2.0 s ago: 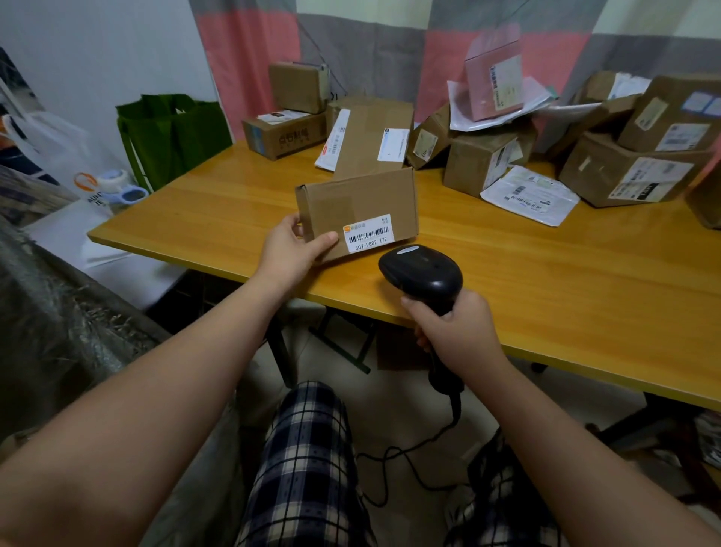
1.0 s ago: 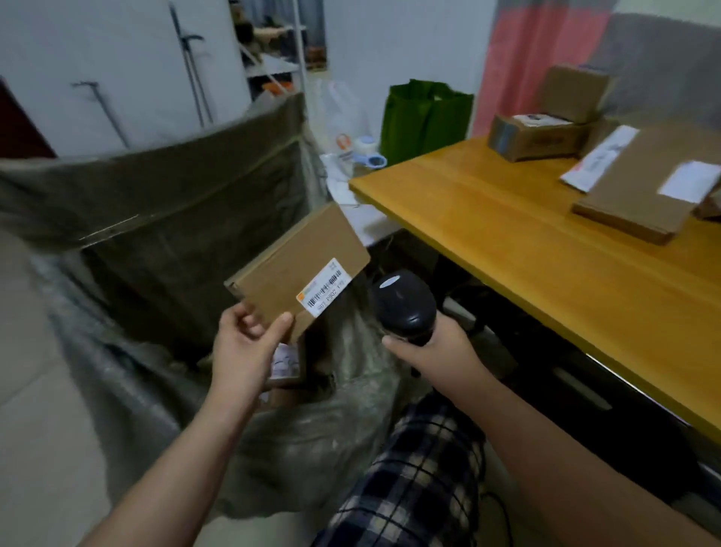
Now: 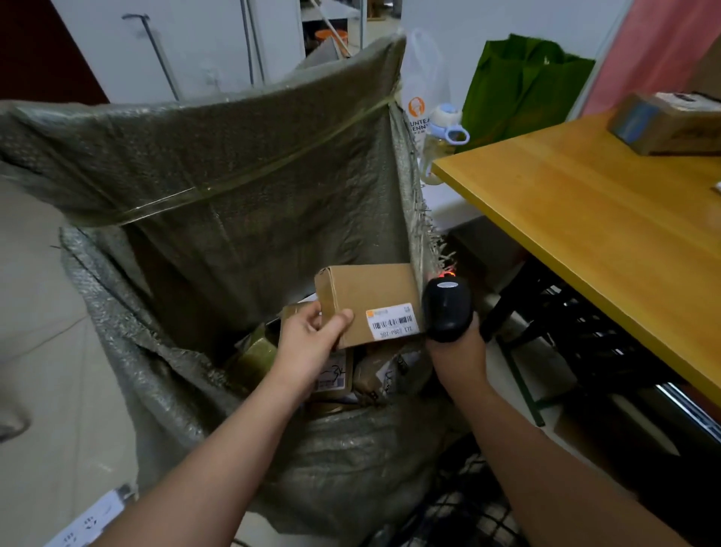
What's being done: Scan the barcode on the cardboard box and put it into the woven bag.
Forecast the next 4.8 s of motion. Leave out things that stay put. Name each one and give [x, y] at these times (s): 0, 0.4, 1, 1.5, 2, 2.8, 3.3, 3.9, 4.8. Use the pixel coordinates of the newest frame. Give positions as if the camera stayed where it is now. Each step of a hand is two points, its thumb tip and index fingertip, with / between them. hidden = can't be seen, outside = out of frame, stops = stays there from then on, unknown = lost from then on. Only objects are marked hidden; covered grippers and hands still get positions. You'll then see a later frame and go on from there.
black barcode scanner: [447, 312] [522, 307] [504, 312] [536, 314] outside outside outside outside outside
small flat cardboard box with orange-marked label: [370, 303] [313, 291] [321, 326] [373, 323] stops
left hand: [347, 311]/[339, 300] [300, 324]/[273, 299] [313, 341]/[286, 310] [372, 314]/[356, 279] outside outside outside outside outside
right hand: [425, 339]/[452, 307] [478, 350]/[493, 315] [473, 343]/[497, 294] [503, 342]/[529, 302] outside outside outside outside outside

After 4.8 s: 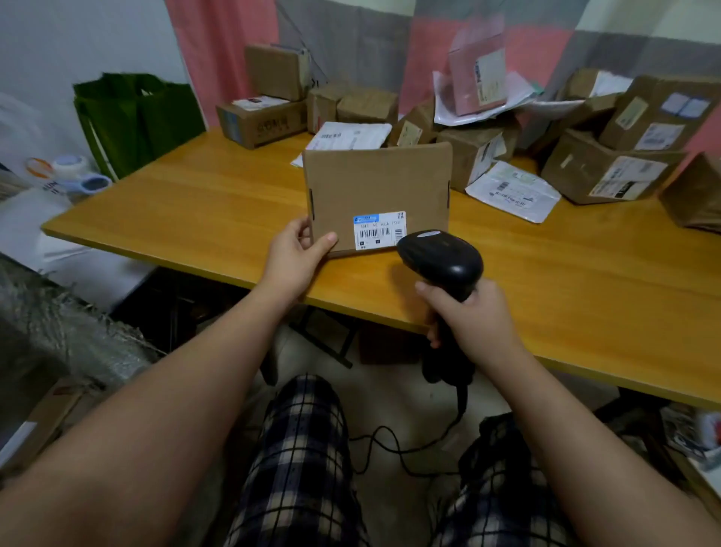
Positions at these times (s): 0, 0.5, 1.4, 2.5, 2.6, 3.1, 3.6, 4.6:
black barcode scanner: [446, 282] [430, 300] [267, 313] [20, 434] [36, 427] [143, 330] [399, 197] [453, 217]
wide flat cardboard box with blue-marked label: [377, 197] [375, 196] [192, 239] outside outside hidden hidden hidden
white mailer with red logo: [344, 138] [344, 138] [344, 138] [344, 138] [344, 138] [344, 138] [344, 138] [396, 224]
left hand: [332, 237]/[308, 217] [329, 234]/[307, 215] [144, 339]/[118, 324] outside outside [14, 366]/[2, 352] [297, 209]/[287, 194] [371, 251]/[370, 246]
right hand: [417, 284]/[428, 298] [402, 306]/[410, 314] [241, 343]/[261, 349] [9, 477]/[39, 459] [27, 467]/[50, 452] [117, 358]/[139, 350] [369, 190]/[375, 200] [423, 207]/[426, 219]

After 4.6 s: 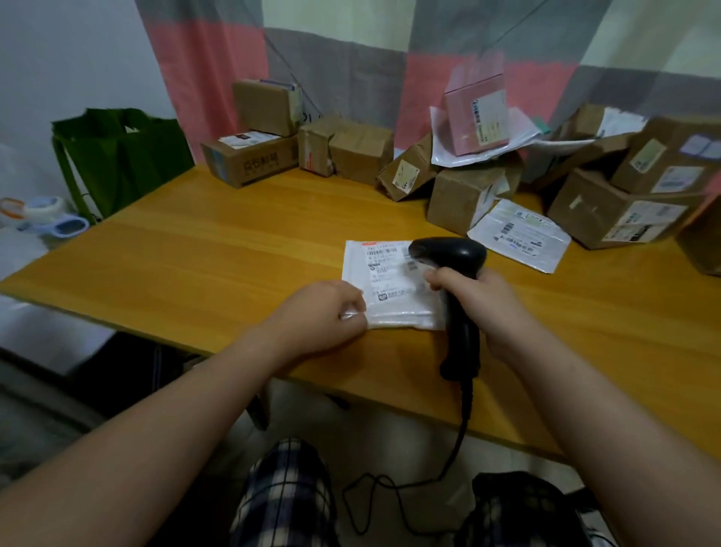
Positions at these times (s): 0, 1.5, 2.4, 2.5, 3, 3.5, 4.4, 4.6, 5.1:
black barcode scanner: [456, 282] [465, 292] [52, 471] outside outside [20, 481] [593, 266] [604, 202] [533, 116]
white mailer with red logo: [391, 284] [373, 231] outside outside outside outside stops
large plain white mailer: [482, 148] [482, 148] [482, 148] [482, 148] [482, 148] [482, 148] [482, 148] [482, 148] [467, 152]
left hand: [363, 314]/[362, 306] [336, 237]/[323, 241] outside outside outside outside [427, 232]/[412, 219] [454, 176]/[423, 166] [463, 78]/[447, 97]
right hand: [422, 270]/[425, 282] [424, 297]/[437, 318] outside/[83, 497] outside outside outside/[20, 514] [555, 253]/[554, 274] [575, 184]/[573, 195] [518, 89]/[513, 114]

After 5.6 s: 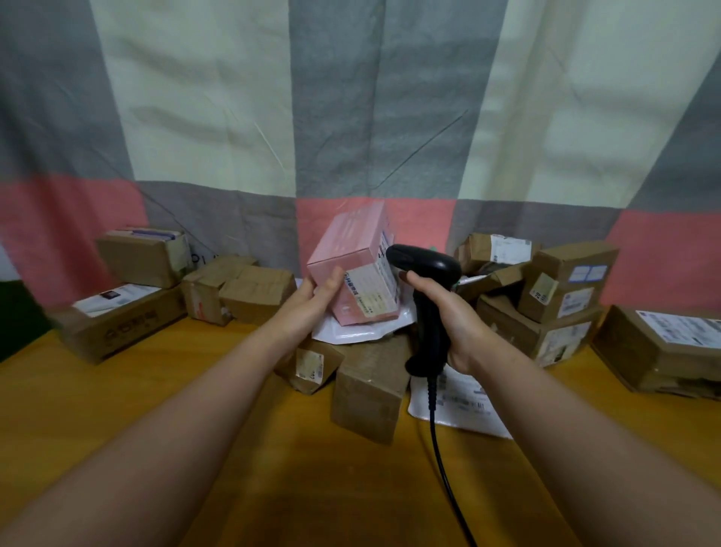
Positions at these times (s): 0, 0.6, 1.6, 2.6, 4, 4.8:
black barcode scanner: [428, 291] [484, 409] outside hidden outside outside
pink box: [356, 265] [373, 380] outside outside hidden hidden
cardboard box with 032 label: [372, 389] [398, 517] hidden [417, 457] stops
tall cardboard box marked 4-2-4: [310, 361] [282, 485] hidden [255, 410] stops
large plain white mailer: [363, 327] [368, 475] hidden outside stops
teal mailer: hidden [528, 381] hidden [503, 494] stops
left hand: [346, 268]/[340, 262] [400, 373]/[329, 301] outside outside unknown
right hand: [403, 278]/[389, 290] [437, 398]/[439, 376] outside unknown

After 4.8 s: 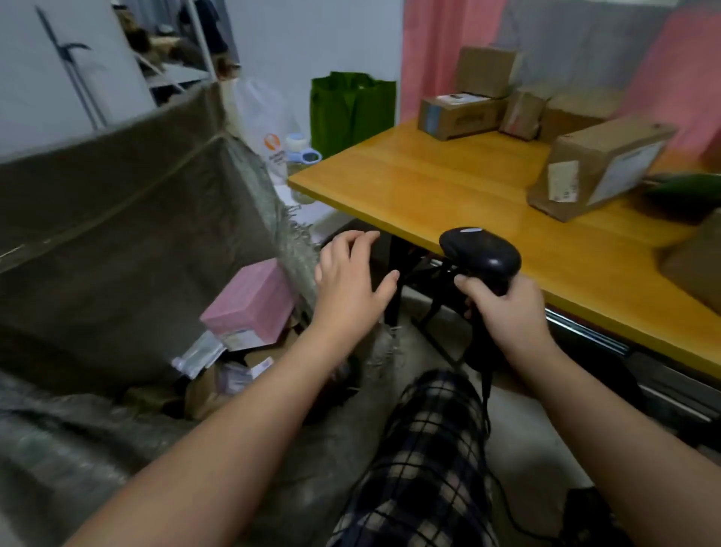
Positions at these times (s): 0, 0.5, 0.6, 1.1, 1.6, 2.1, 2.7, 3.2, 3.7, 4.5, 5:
black barcode scanner: [484, 271] outside outside outside outside outside outside [386, 322] [404, 291] [457, 288] [678, 212]
cardboard box with 032 label: [699, 265] [699, 265] outside [681, 245] [588, 219] [586, 218] [562, 212] [268, 305] [327, 333] hidden hidden
left hand: [393, 268]/[374, 229] [713, 271]/[679, 214] outside outside/[696, 206] [630, 281]/[558, 238] [626, 276]/[556, 234] [592, 274]/[523, 232] [278, 350]/[225, 319] [328, 364]/[286, 346] [360, 293]/[349, 268] [585, 206]/[570, 175]
right hand: [455, 275]/[464, 278] outside outside outside outside outside [667, 322]/[687, 324] [356, 356]/[383, 322] [384, 331]/[395, 289] [428, 306]/[446, 279] [632, 201]/[642, 224]

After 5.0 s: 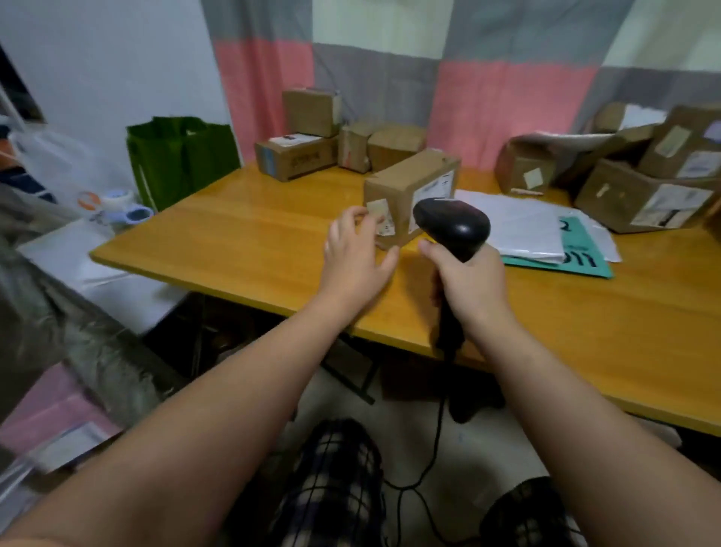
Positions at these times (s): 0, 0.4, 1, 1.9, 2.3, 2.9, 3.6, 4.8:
black barcode scanner: [453, 246] [504, 242] [522, 255] [563, 306] [570, 306] [488, 333] [66, 453] [201, 358]
tall cardboard box marked 4-2-4: [411, 192] [415, 201] [396, 215] [453, 232] [443, 230] [354, 244] outside outside
left hand: [394, 244]/[378, 216] [408, 196]/[388, 174] [390, 175]/[347, 118] [445, 251]/[406, 209] [440, 244]/[405, 209] [355, 280]/[306, 241] outside [92, 370]/[62, 339]
right hand: [419, 240]/[430, 260] [469, 239]/[474, 258] [469, 260]/[485, 239] [511, 307]/[527, 308] [512, 306]/[528, 303] [437, 340]/[445, 324] [28, 508]/[46, 464] [164, 387]/[184, 356]

